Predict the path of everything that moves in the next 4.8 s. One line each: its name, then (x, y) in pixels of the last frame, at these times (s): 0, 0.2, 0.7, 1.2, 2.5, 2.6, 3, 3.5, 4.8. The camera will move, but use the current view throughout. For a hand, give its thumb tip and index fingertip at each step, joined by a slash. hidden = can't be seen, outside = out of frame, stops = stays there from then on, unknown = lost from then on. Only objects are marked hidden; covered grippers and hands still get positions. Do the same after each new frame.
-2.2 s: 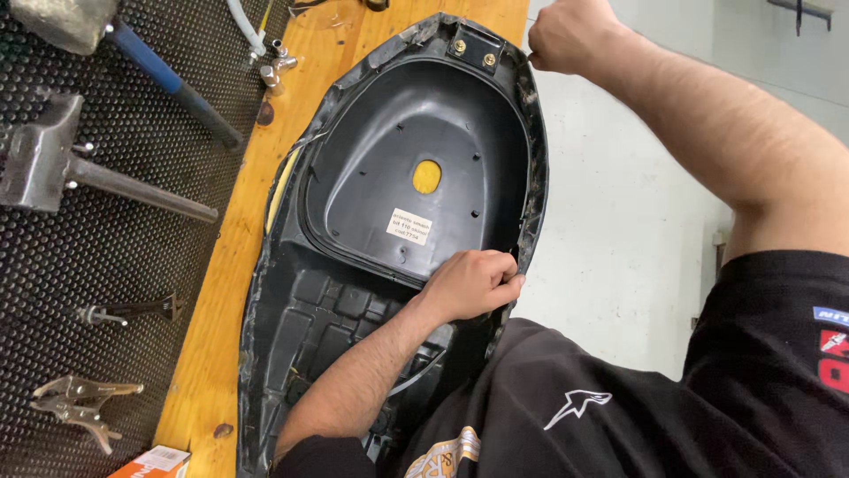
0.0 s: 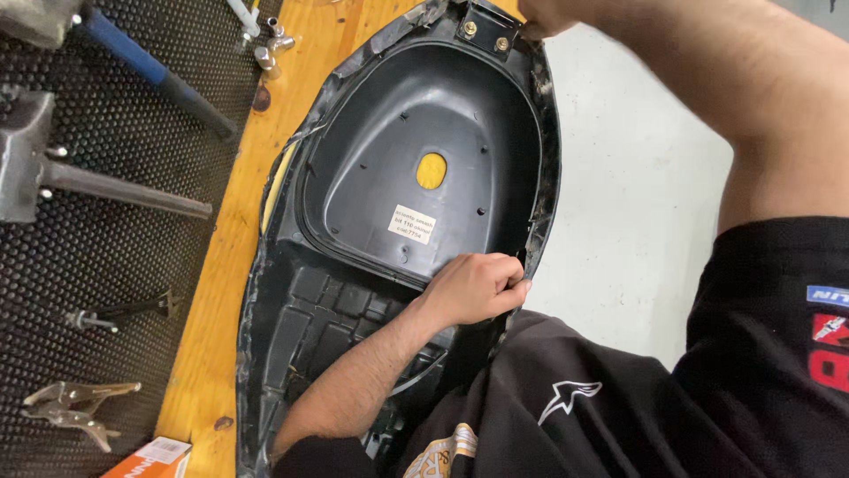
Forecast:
black motorcycle seat: (375, 270) (379, 266) (385, 268) (403, 274) (395, 278) (397, 280) (400, 278) (375, 260) (380, 263)
small metal screwdriver: (519, 32) (530, 41) (566, 70) (585, 269) (542, 290) (536, 288) stops
left hand: (525, 285)/(501, 287) (524, 284)/(503, 285) (526, 281)/(505, 285) (538, 266)/(512, 272) (561, 217)/(548, 210) (563, 224)/(557, 216) (541, 210)/(565, 187) (512, 163)/(517, 158) (522, 138)/(529, 136)
right hand: (527, 31)/(544, 20) (527, 33)/(543, 21) (565, 61)/(570, 86) (587, 267)/(573, 275) (540, 290)/(532, 302) (533, 289)/(526, 301) stops

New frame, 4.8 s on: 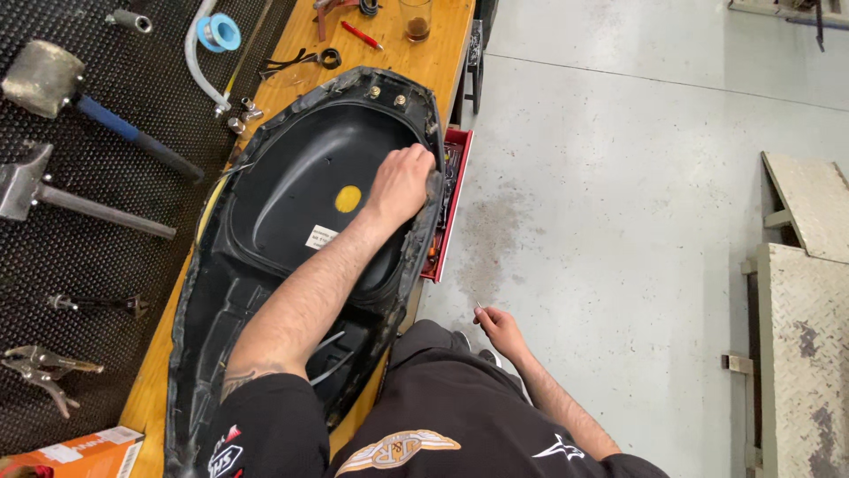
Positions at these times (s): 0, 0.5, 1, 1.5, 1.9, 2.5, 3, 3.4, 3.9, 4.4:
black motorcycle seat: (300, 276) (297, 277) (300, 277) (290, 262) (287, 266) (300, 280) (303, 287) (305, 284) (302, 273) (305, 273)
small metal screwdriver: (478, 311) (518, 317) (534, 322) (499, 230) (448, 119) (434, 121) (430, 120) (429, 125) (426, 115) (424, 108)
left hand: (422, 173)/(428, 170) (419, 169)/(423, 169) (427, 171)/(425, 159) (434, 172)/(440, 151) (430, 168)/(444, 152) (410, 115)/(405, 99) (422, 107)/(419, 108) (418, 110)/(415, 109) (421, 116)/(425, 102) (420, 124)/(420, 110)
right hand: (477, 310)/(474, 323) (517, 314)/(512, 326) (534, 319)/(527, 331) (494, 231)/(491, 249) (429, 130)/(448, 137) (431, 130)/(441, 131) (425, 132)/(441, 130) (427, 135)/(443, 133) (425, 126)/(434, 128) (414, 127)/(434, 123)

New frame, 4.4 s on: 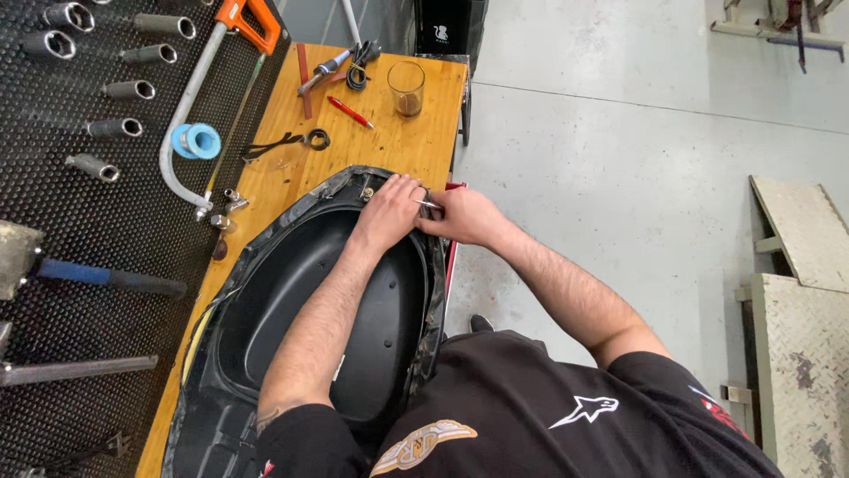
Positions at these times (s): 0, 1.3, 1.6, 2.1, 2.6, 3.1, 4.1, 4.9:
black motorcycle seat: (309, 392) (307, 390) (302, 391) (305, 394) (300, 405) (298, 407) (300, 405) (306, 406)
small metal screwdriver: (430, 204) (437, 204) (421, 186) (434, 179) (392, 158) (385, 171) (374, 158) (354, 164)
left hand: (423, 207)/(422, 193) (419, 185)/(423, 182) (411, 185)/(410, 178) (398, 171)/(390, 158) (336, 191)/(332, 186) (349, 185)/(346, 172) (349, 171)/(344, 174) (344, 180)/(343, 183)
right hand: (420, 226)/(441, 219) (435, 216)/(439, 219) (423, 199)/(436, 199) (428, 193)/(431, 189) (389, 181)/(392, 166) (390, 178)/(390, 169) (370, 171)/(374, 160) (362, 168)/(361, 164)

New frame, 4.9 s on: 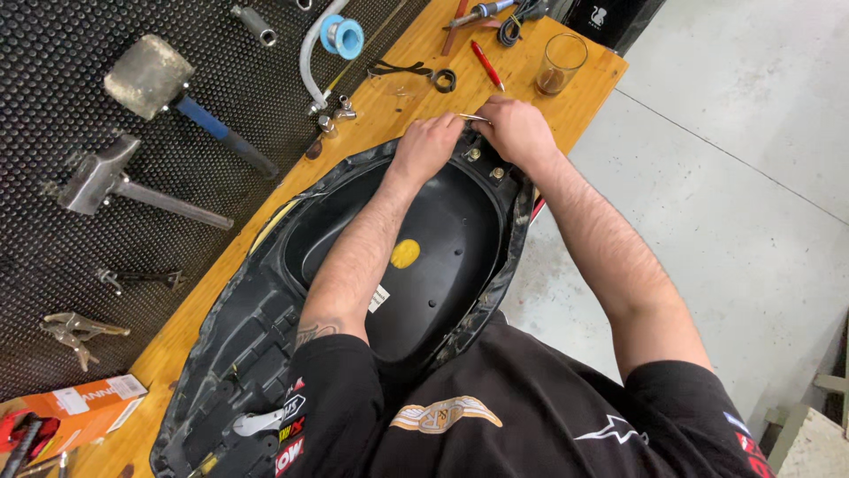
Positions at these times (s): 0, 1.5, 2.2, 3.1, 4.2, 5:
black motorcycle seat: (336, 321) (334, 303) (335, 318) stops
left hand: (456, 130)/(454, 133) (456, 113)/(452, 112) (466, 110)/(447, 123) (464, 111)/(445, 128) (465, 111)/(450, 122) (467, 111)/(450, 121)
right hand: (479, 126)/(480, 121) (496, 121)/(497, 115) (497, 117)/(494, 112) (464, 117)/(490, 109) (483, 115)/(484, 118) (470, 121)/(499, 100)

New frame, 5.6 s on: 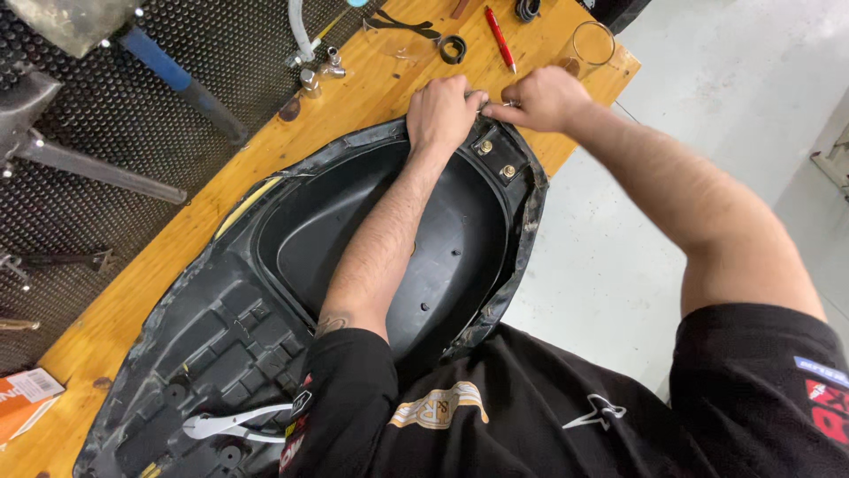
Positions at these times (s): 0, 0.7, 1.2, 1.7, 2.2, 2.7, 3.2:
black motorcycle seat: (316, 313) (316, 300) (325, 318) (325, 320) (331, 326) stops
small metal screwdriver: (501, 104) (486, 206) (500, 198) stops
left hand: (486, 93)/(464, 95) (481, 95)/(465, 92) (420, 98)/(407, 95) (338, 119)/(323, 116) (447, 119)/(440, 111) (450, 114)/(448, 114) (449, 122)/(443, 123)
right hand: (485, 114)/(523, 112) (485, 207)/(499, 208) (495, 204)/(505, 208) (495, 200)/(514, 210) (496, 209)/(510, 210) stops

